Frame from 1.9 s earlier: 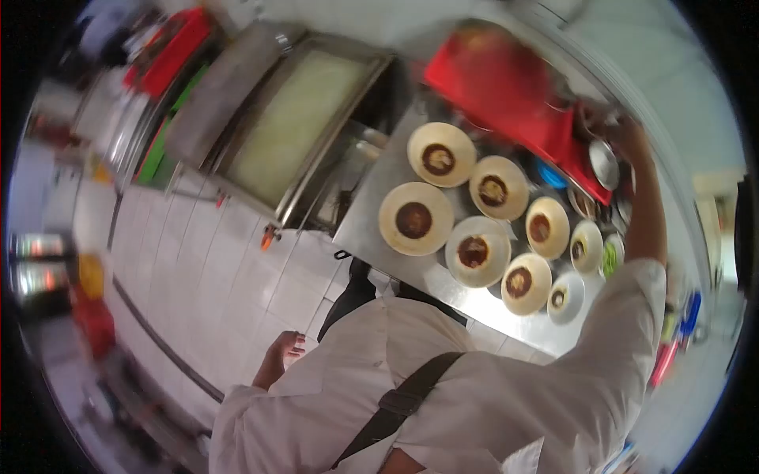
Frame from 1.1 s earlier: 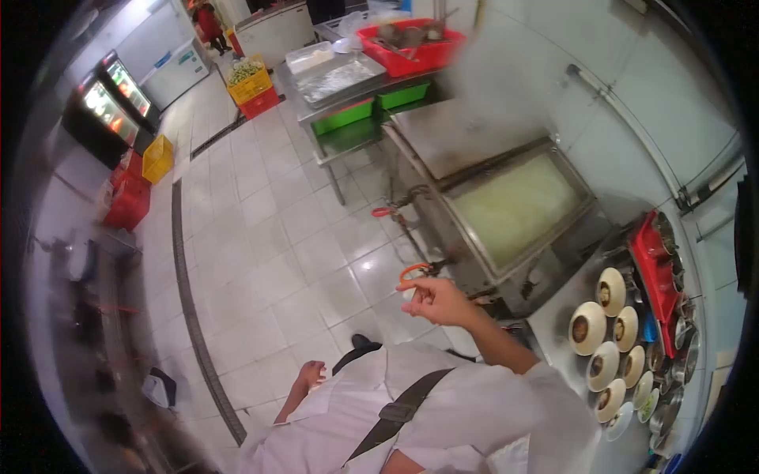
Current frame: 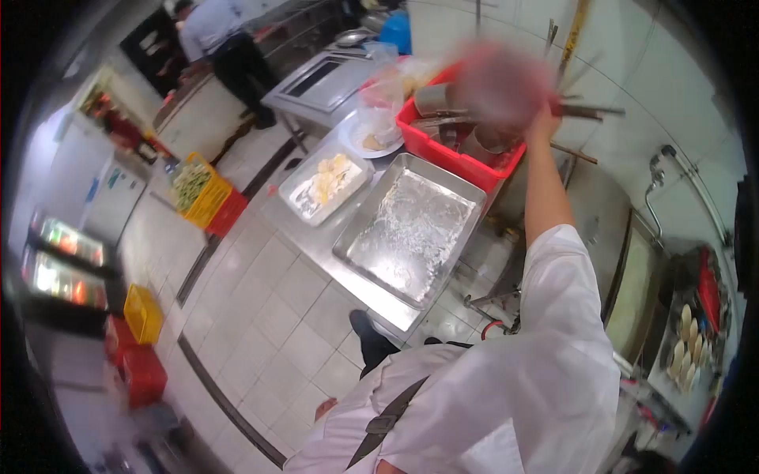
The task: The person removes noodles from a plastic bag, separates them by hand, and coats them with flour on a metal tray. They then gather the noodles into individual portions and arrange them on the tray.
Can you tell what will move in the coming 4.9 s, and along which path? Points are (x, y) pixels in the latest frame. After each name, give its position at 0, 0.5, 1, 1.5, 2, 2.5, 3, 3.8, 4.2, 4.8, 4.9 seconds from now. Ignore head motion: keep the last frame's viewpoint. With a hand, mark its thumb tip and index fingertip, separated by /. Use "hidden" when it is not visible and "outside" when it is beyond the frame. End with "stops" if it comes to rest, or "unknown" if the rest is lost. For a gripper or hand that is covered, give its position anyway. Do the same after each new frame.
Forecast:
bunch of long-handled metal noodle strainers: (474, 122) (450, 94) (416, 168) (414, 175) (426, 188) (428, 215) (395, 208) (404, 199) (408, 191) (385, 185) (378, 179)
left hand: (328, 389)/(336, 386) (266, 203)/(277, 217) (329, 113)/(338, 116) (406, 191)/(411, 172) (386, 150)/(389, 159) (398, 131)/(399, 137) (405, 127)/(414, 114) (332, 251)/(360, 222) (417, 198)/(419, 198) (414, 168)/(400, 110) (406, 165)/(399, 110)
right hand: (536, 89)/(537, 92) (500, 23)/(508, 19) (461, 18)/(466, 28) (406, 93)/(416, 93) (467, 50)/(475, 75) (505, 104)/(474, 105) (463, 94)/(441, 97) (479, 56)/(475, 71) (501, 91)/(496, 84) (382, 110)/(419, 88) (388, 101)/(414, 91)

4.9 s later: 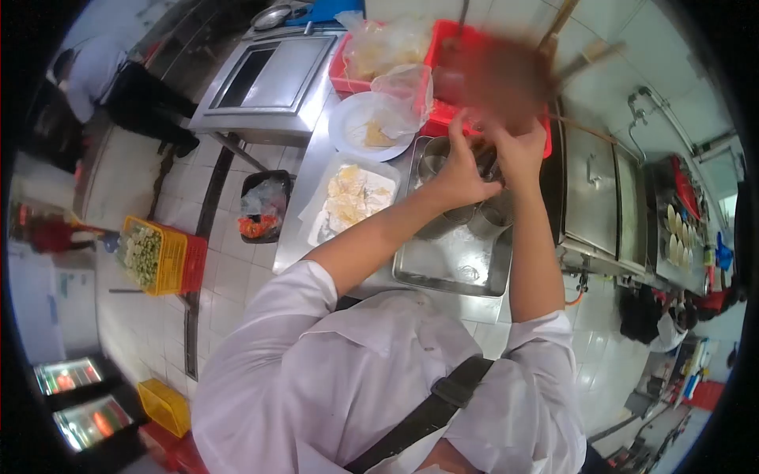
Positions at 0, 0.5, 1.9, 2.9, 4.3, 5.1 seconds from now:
bunch of long-handled metal noodle strainers: (463, 201) (458, 173) (456, 171) (527, 187) (495, 91) (495, 91)
clear plastic noodle bag with white label: (385, 47) (385, 47) (357, 26) (346, 199) (416, 218) (366, 223)
left hand: (507, 186)/(477, 115) (509, 204)/(501, 138) outside (283, 149)/(308, 152) (474, 197)/(456, 197) (335, 226)/(363, 209)
right hand: (487, 113)/(506, 95) (549, 124)/(561, 118) (396, 198)/(402, 181) (628, 37)/(614, 45) (440, 224)/(438, 214) (431, 266)/(445, 258)

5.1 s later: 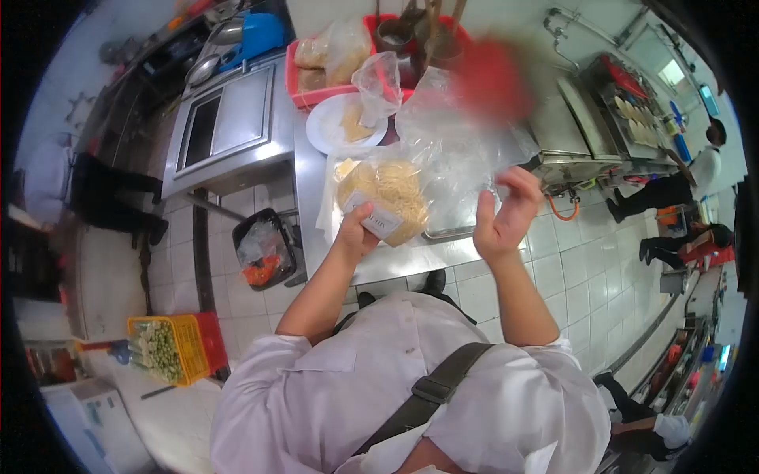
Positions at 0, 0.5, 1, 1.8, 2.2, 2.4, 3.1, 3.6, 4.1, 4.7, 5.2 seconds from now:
clear plastic noodle bag with white label: (389, 196) (420, 210) (389, 172) (419, 172) (452, 146) (454, 147) (387, 134) (416, 106) (471, 39) (450, 113) (410, 100)
yellow noodle bundle: hidden hidden (476, 166) (450, 209) stops
yellow noodle bundle: hidden hidden hidden hidden hidden hidden (488, 152) (471, 165) (474, 181) (503, 199) (514, 199)
small yellow noodle bundle: hidden hidden hidden hidden hidden hidden (414, 154) (432, 153) (449, 91) (436, 163) hidden
left hand: (369, 201)/(382, 183) (429, 195)/(425, 180) (377, 153)/(380, 147) (392, 140)/(405, 150) (466, 124)/(448, 116) (462, 121)/(452, 124) (368, 98)/(389, 112) (417, 82)/(408, 86) (484, 15)/(461, 2) (469, 103)/(440, 89) (444, 69)/(426, 68)
right hand: (479, 179)/(486, 167) (454, 172)/(424, 179) (488, 151)/(479, 145) (453, 142)/(438, 136) (466, 151)/(452, 141) (464, 151)/(453, 141) (483, 156)/(474, 142) (466, 178)/(464, 164) (472, 193)/(475, 174) (501, 200)/(503, 183) (441, 168)/(442, 155)

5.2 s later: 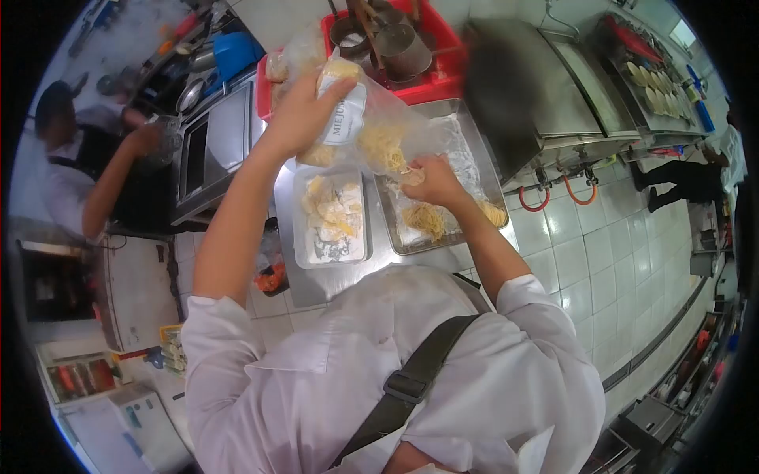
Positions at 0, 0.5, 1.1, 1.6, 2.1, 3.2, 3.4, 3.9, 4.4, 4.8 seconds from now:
clear plastic noodle bag with white label: (346, 116) (369, 135) (320, 115) (273, 129) (311, 164) (346, 234) (343, 229) (357, 193) (366, 178) (377, 179)
yellow noodle bundle: (383, 147) (385, 153) (406, 168) (447, 124) hidden (464, 172) stops
yellow noodle bundle: hidden hidden hidden hidden hidden hidden hidden hidden (389, 155) (370, 143)
left hand: (355, 81)/(347, 80) (382, 104)/(370, 100) (316, 82)/(309, 76) (228, 92)/(254, 99) (263, 136)/(297, 141) (317, 207)/(339, 200) (314, 197)/(335, 190) (330, 141)/(342, 149) (332, 129)/(348, 140) (351, 162)/(387, 162)
right hand: (406, 178)/(408, 162) (388, 136)/(371, 134) (405, 148)/(396, 144) (443, 107)/(442, 99) (404, 143)/(406, 135) (350, 222)/(336, 215) (344, 214)/(329, 198) (372, 184)/(352, 178) (386, 158)/(384, 139) (367, 157)/(361, 138)

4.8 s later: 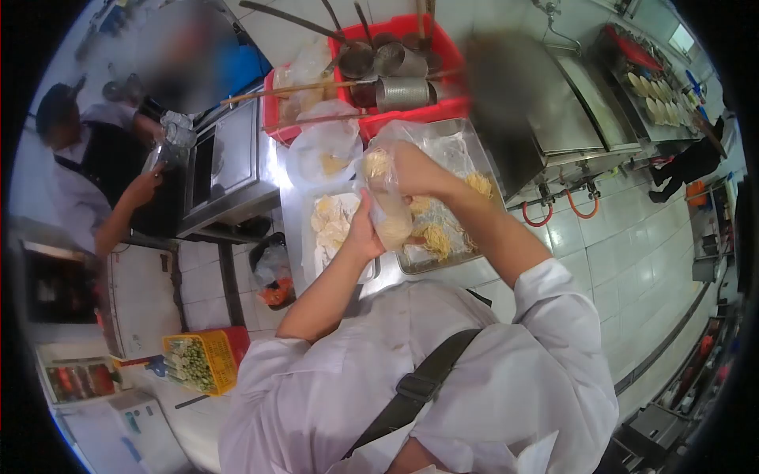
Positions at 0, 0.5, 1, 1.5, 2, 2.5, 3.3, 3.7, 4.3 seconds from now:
bunch of long-handled metal noodle strainers: (400, 76) (400, 76) (400, 76) (400, 76) (400, 76) (400, 76) (400, 76) (398, 73) (404, 91)
clear plastic noodle bag with white label: (387, 201) (378, 183) (371, 183) (228, 166) (249, 113) (272, 104) (276, 122) stops
yellow noodle bundle: (378, 164) (407, 167) (469, 134) (440, 150) (439, 174) stops
left hand: (361, 184)/(396, 184) (359, 167)/(397, 167) (341, 180)/(363, 180) (200, 170)/(226, 141) (238, 99)/(249, 97) (296, 121)/(286, 111) (307, 128)/(301, 110) (331, 43)/(344, 48) (298, 55)/(290, 65)
right hand: (377, 180)/(371, 161) (405, 176)/(392, 160) (487, 119)/(467, 105) (438, 161)/(442, 146) (481, 287)/(486, 280) (453, 365)/(455, 361) (419, 409)/(422, 406) (419, 419)/(420, 418) (408, 425)/(409, 425)

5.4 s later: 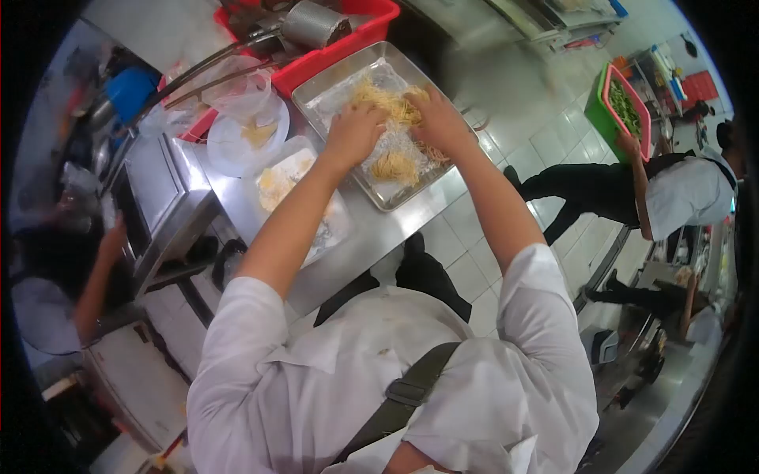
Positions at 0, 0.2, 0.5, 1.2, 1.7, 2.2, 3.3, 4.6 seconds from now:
yellow noodle bundle: (395, 168) (395, 168) (406, 171) (373, 164) (373, 164) (373, 164) hidden (403, 131)
yellow noodle bundle: (434, 150) (434, 150) (437, 137) (431, 136) (420, 148) (419, 158) (416, 159) (420, 130)
yellow noodle bundle: (409, 109) (397, 110) (397, 91) (397, 91) (397, 91) (387, 101) (384, 75) (384, 75)
small yellow noodle bundle: (364, 135) (364, 135) (364, 135) (364, 135) (373, 137) hidden (353, 120) (353, 120)
yellow noodle bundle: (372, 100) (369, 94) (355, 97) (355, 97) (355, 97) (355, 94) (365, 82) (365, 82)
left hand: (381, 133)/(390, 115) (375, 112)/(378, 93) (397, 160)/(400, 142) (427, 145)/(418, 128) (399, 147)/(390, 125) (342, 119)/(339, 86) (417, 152)/(407, 127) (391, 139)/(392, 116)
right hand: (420, 120)/(414, 102) (417, 114)/(400, 96) (445, 139)/(429, 126) (437, 122)/(429, 107) (430, 129)/(421, 114) (394, 104)/(378, 94) (428, 144)/(410, 128) (437, 114)/(426, 113)

